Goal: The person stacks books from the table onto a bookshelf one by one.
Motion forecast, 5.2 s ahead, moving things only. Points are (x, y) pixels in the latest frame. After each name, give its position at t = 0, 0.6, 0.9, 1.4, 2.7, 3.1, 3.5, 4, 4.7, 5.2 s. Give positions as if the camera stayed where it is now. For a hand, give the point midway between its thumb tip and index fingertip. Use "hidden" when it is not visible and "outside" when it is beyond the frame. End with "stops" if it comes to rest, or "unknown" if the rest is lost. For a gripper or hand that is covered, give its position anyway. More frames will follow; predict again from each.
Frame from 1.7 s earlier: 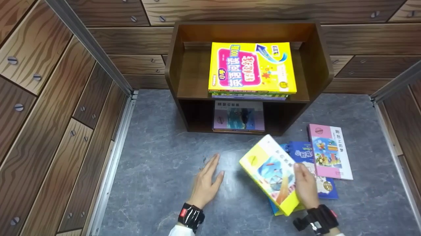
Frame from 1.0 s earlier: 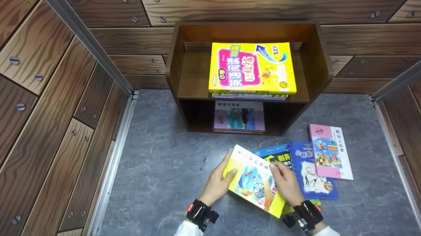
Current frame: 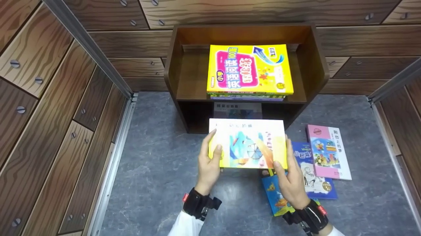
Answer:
yellow and white book: (247, 143) (254, 119) (257, 103) (256, 91) (253, 70) stops
left hand: (224, 139) (224, 121) (230, 110) (233, 100) (236, 81) (236, 81) (232, 81) (218, 97) (211, 162) (215, 184)
right hand: (286, 152) (288, 134) (291, 118) (287, 104) (283, 84) (283, 85) (286, 86) (300, 110) (334, 164) (346, 170)

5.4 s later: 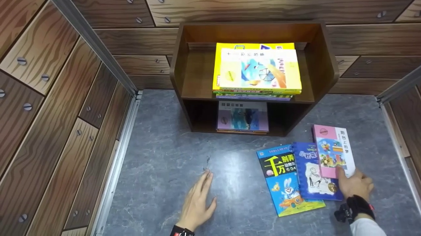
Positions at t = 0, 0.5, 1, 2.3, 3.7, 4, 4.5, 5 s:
pink and white book: (334, 151) (334, 151) (335, 152) (328, 163) (253, 177) (246, 159) (247, 153) (249, 148)
left hand: (220, 187) (222, 188) (222, 187) (230, 174) (234, 155) (224, 148) (224, 148) (230, 150)
right hand: (351, 169) (348, 171) (345, 170) (332, 168) (277, 166) (287, 157) (274, 164) (275, 158)

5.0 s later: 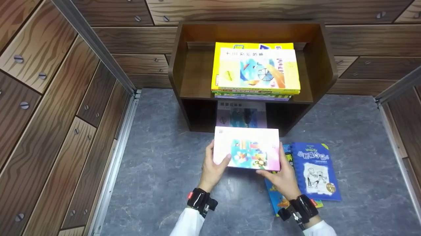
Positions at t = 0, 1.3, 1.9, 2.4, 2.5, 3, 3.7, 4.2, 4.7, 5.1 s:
pink and white book: (247, 148) (243, 123) (242, 119) (242, 116) stops
left hand: (228, 150) (230, 130) (229, 128) (227, 128) (227, 128) (226, 128) (226, 129) (223, 131) (218, 161) (222, 184)
right hand: (273, 158) (267, 132) (265, 129) (262, 126) (262, 125) (262, 125) (262, 125) (270, 131) (307, 156) (332, 177)

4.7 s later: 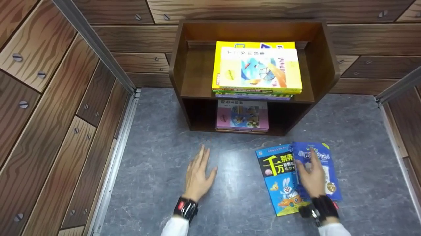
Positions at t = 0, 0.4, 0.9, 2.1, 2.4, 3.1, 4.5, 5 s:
dark blue Wimpy Kid book: (317, 170) (317, 170) (316, 170) (316, 170) (314, 171) (285, 174) (252, 191) (251, 165)
left hand: (219, 160) (223, 183) (225, 185) (226, 183) (227, 183) (229, 177) (238, 173) (226, 161)
right hand: (307, 156) (333, 176) (332, 174) (329, 172) (336, 172) (309, 169) (271, 173) (286, 165)

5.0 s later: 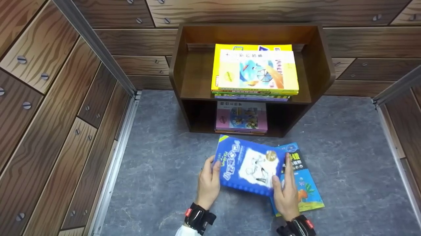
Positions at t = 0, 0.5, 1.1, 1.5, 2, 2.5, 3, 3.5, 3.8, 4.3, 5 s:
dark blue Wimpy Kid book: (249, 165) (251, 158) (258, 142) (266, 121) (266, 96) (261, 85) (258, 74) (259, 69) (258, 67) stops
left hand: (225, 161) (219, 155) (230, 148) (236, 135) (237, 109) (237, 98) (238, 90) (239, 85) (239, 82) (239, 81) (235, 80)
right hand: (284, 166) (278, 170) (291, 159) (304, 138) (301, 111) (294, 98) (296, 89) (294, 87) (295, 85) (295, 84) (297, 88)

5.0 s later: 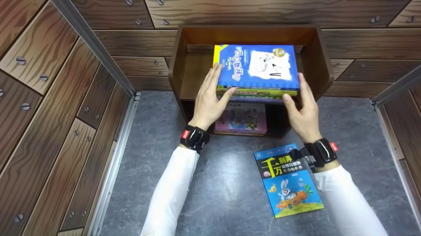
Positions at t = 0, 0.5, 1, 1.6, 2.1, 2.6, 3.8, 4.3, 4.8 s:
light blue book with cartoon rabbit: (288, 180) (288, 180) (288, 180) (288, 180) (286, 177) (282, 179) (268, 185) (257, 186) (254, 188)
left hand: (234, 81) (223, 108) (228, 156) (234, 193) (236, 200) (236, 199) (234, 172) (243, 160) (242, 163)
right hand: (296, 89) (306, 112) (302, 146) (305, 173) (303, 181) (301, 182) (296, 179) (282, 176) (276, 174)

